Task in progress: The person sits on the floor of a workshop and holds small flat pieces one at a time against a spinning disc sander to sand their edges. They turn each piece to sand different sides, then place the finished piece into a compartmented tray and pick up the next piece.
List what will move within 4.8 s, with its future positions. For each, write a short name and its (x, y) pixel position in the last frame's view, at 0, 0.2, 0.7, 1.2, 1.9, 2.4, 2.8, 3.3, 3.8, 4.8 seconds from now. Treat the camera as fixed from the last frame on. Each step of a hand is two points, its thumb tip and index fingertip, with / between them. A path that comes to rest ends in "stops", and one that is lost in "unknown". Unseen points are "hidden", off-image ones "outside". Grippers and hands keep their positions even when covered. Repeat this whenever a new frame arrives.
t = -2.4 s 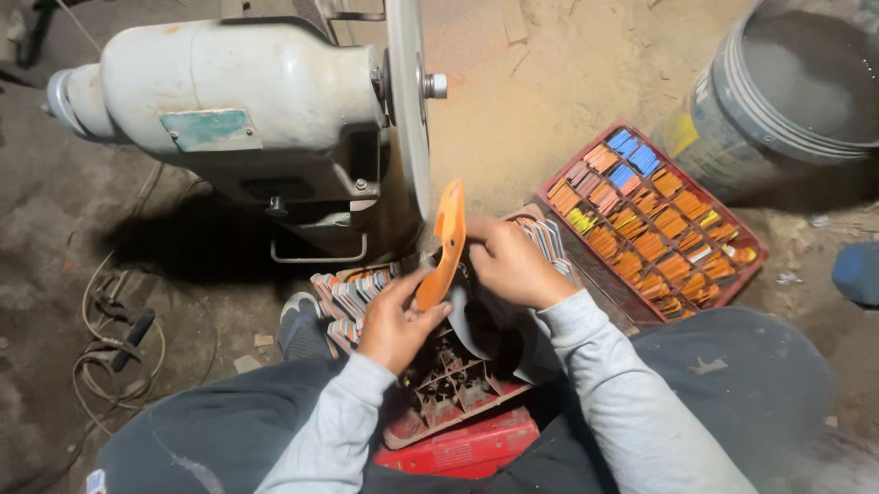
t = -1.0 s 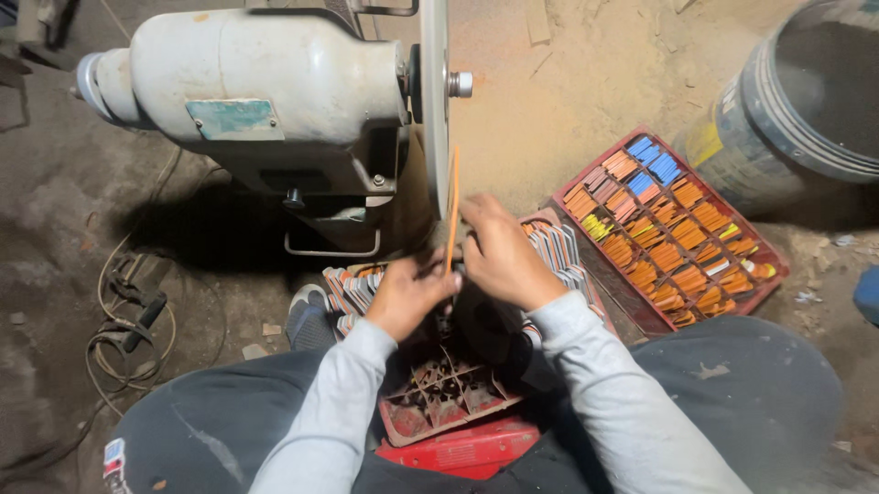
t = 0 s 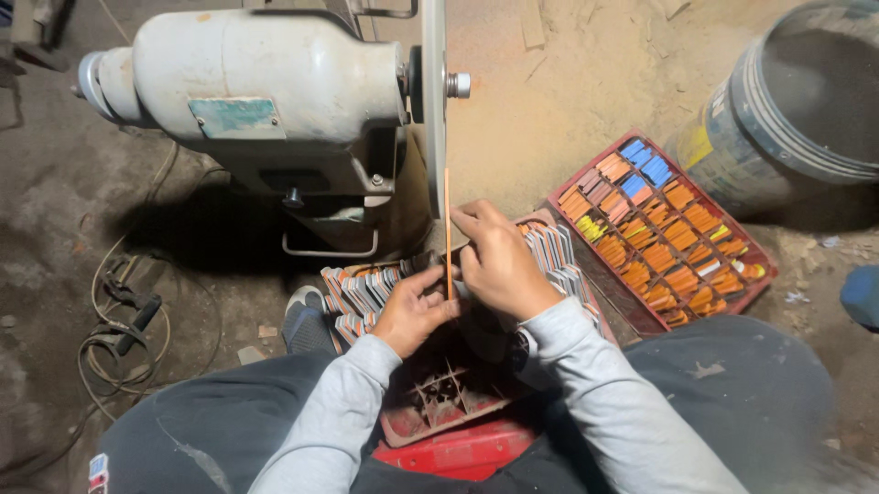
orange curved flat piece: (448, 236) (446, 246) (464, 232) (455, 251) (475, 267) (445, 195) (448, 262) (446, 210) (457, 244) (456, 246)
left hand: (459, 308)/(462, 274) (462, 321)/(463, 291) (475, 300)/(465, 269) (466, 321)/(449, 289) (469, 312)/(457, 266) (449, 253)/(458, 244) (460, 316)/(454, 293) (453, 270)/(462, 244) (464, 303)/(454, 267) (456, 307)/(439, 264)
right hand: (474, 245)/(452, 208) (479, 258)/(455, 223) (494, 247)/(464, 212) (485, 272)/(455, 244) (514, 225)/(512, 243) (481, 211)/(453, 175) (483, 264)/(454, 251) (474, 218)/(450, 183) (499, 237)/(468, 218) (494, 247)/(476, 241)

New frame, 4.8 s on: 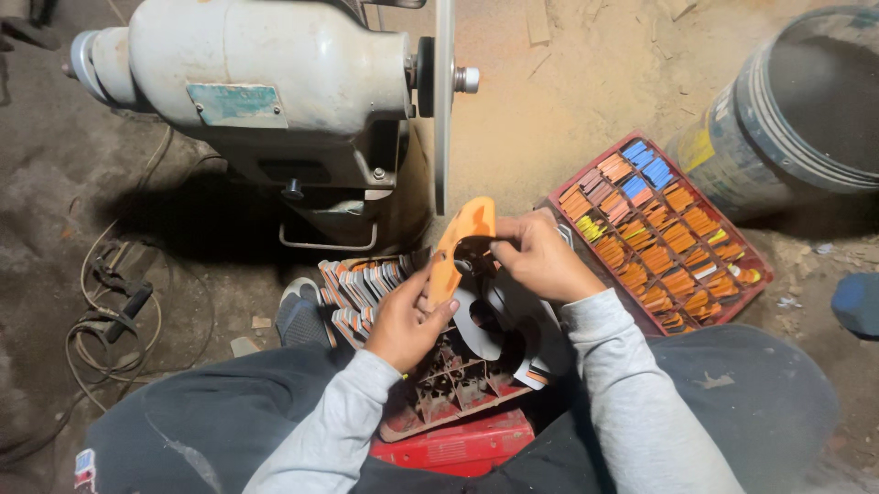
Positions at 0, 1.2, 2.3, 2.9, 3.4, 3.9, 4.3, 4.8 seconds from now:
orange curved flat piece: (457, 244) (449, 211) (448, 188) (453, 265) (448, 214) (454, 278) (463, 264) (451, 186)
left hand: (455, 306)/(440, 262) (451, 277)/(457, 256) (454, 244)/(457, 227) (420, 314)/(421, 279) (456, 282)/(454, 250) (442, 330)/(437, 299) (461, 318)/(445, 281) (457, 257)/(459, 231)
right hand: (497, 247)/(478, 241) (479, 229)/(452, 203) (476, 203)/(454, 160) (503, 279)/(463, 267) (472, 224)/(453, 195) (494, 286)/(461, 275) (495, 269)/(469, 242) (479, 214)/(453, 173)

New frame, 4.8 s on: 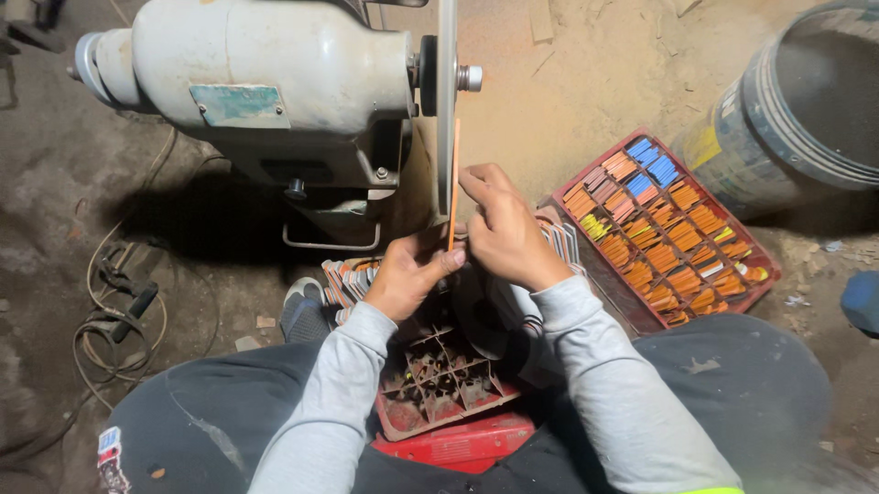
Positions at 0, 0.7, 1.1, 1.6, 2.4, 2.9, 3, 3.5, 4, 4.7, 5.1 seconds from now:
orange curved flat piece: (455, 185) (506, 303) (505, 267) (455, 203) (549, 317) (550, 292) stops
grey curved flat piece: (469, 325) (469, 325) (469, 325) (469, 325) (469, 325) (469, 325) (520, 314) (586, 352) (535, 262) (477, 173) (487, 254)
left hand: (461, 257)/(463, 231) (504, 361)/(494, 309) (499, 314)/(490, 275) (450, 273)/(461, 250) (518, 351)/(499, 318) (496, 349)/(505, 327) (466, 351)/(487, 323) (514, 361)/(499, 334) (482, 304)/(465, 266) (461, 254)/(461, 248) (460, 305)/(440, 275)
right hand: (483, 214)/(456, 172) (514, 279)/(512, 260) (506, 259)/(492, 235) (467, 239)/(453, 193) (568, 250)/(556, 225) (559, 253)/(548, 229) (552, 255)/(543, 230) (510, 300)/(514, 266) (517, 227)/(520, 229) (481, 199)/(460, 158) (513, 234)/(489, 230)

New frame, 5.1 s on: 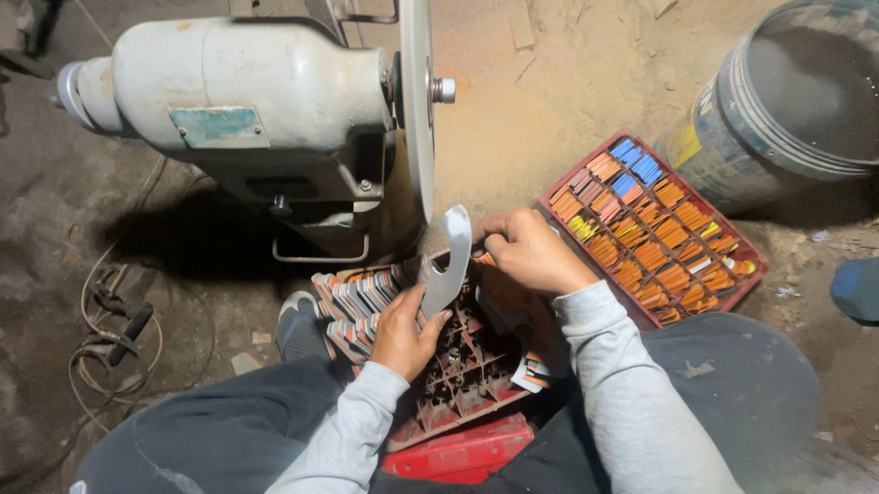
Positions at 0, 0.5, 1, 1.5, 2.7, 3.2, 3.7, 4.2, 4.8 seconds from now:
grey curved flat piece: (453, 263) (435, 220) (427, 164) (425, 231) (426, 273) (436, 183) (438, 230) (475, 285) (450, 202)
left hand: (448, 314)/(427, 285) (456, 307)/(456, 286) (444, 250)/(443, 249) (449, 307)/(442, 295) (432, 326)/(415, 306) (443, 257)/(444, 256) (445, 310)/(449, 300) (492, 348)/(463, 326) (469, 284)/(448, 245)
right hand: (496, 242)/(472, 238) (467, 233)/(442, 214) (461, 201)/(440, 162) (461, 239)/(440, 211) (465, 287)/(434, 277) (459, 214)/(439, 168) (460, 253)/(436, 211) (488, 291)/(471, 244) (470, 210)/(450, 196)

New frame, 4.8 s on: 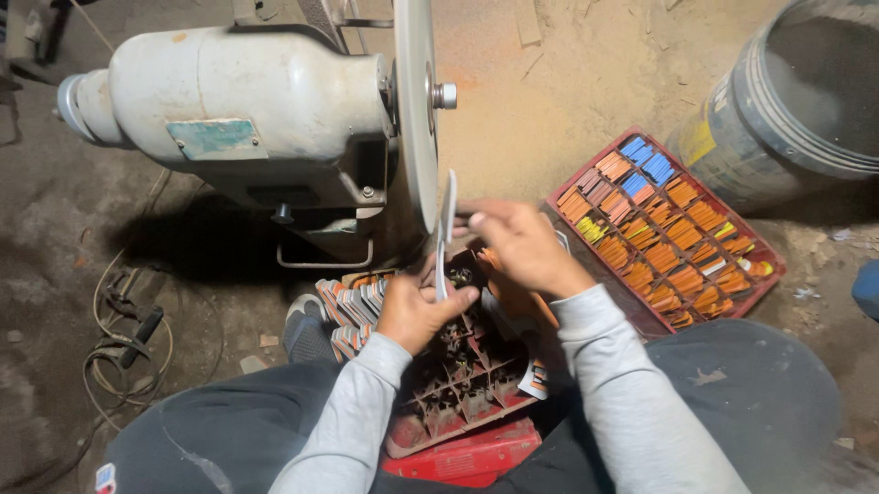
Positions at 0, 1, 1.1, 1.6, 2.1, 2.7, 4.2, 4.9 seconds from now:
grey curved flat piece: (445, 233) (443, 277) (448, 265) (436, 211) (446, 283) (436, 201) (439, 209) (487, 289)
left hand: (474, 294)/(452, 253) (460, 328)/(425, 285) (467, 321)/(434, 275) (452, 267)/(455, 247) (465, 337)/(431, 293) (457, 263)/(450, 238) (463, 272)/(455, 241) (457, 316)/(457, 261)
right hand: (473, 219)/(453, 204) (489, 264)/(469, 268) (486, 249)/(471, 250) (459, 222)/(437, 191) (475, 279)/(454, 270) (465, 211)/(436, 181) (468, 225)/(442, 198) (491, 271)/(494, 278)

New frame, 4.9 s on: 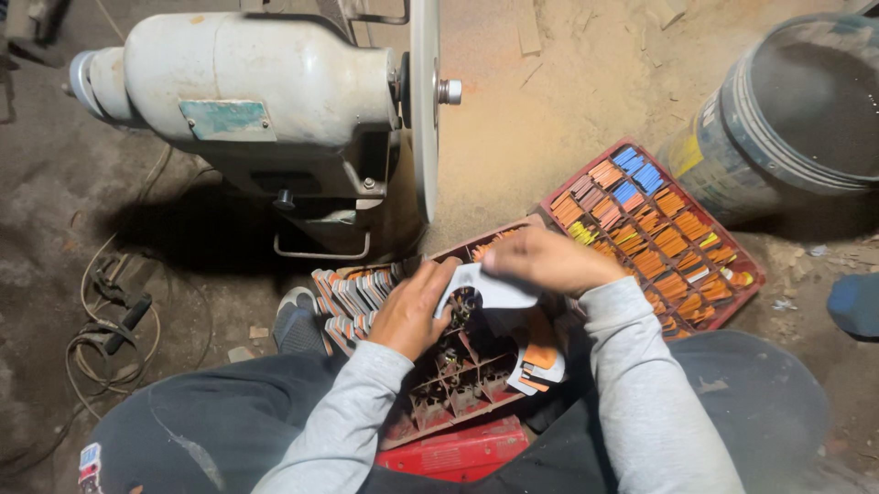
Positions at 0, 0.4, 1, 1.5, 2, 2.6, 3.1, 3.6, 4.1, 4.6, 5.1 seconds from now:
grey curved flat piece: (481, 283) (489, 230) (437, 184) (445, 269) (437, 220) (458, 310) (466, 315) (445, 330) (432, 315) (520, 283) (502, 285)
left hand: (450, 308)/(452, 254) (489, 307)/(455, 255) (448, 237)/(449, 224) (444, 319)/(432, 273) (447, 282)/(447, 251) (430, 340)/(427, 297) (440, 335)/(440, 310) (450, 339)/(447, 340) (436, 324)/(435, 315) (505, 344)/(498, 307) (502, 296)/(475, 282)
right hand: (486, 264)/(487, 272) (491, 250)/(499, 237) (465, 205)/(442, 161) (480, 264)/(445, 246) (463, 225)/(441, 190) (505, 270)/(505, 221) (476, 331)/(470, 323) (461, 333)/(475, 343) (459, 312)/(459, 314) (525, 292)/(533, 277) (516, 320)/(524, 294)

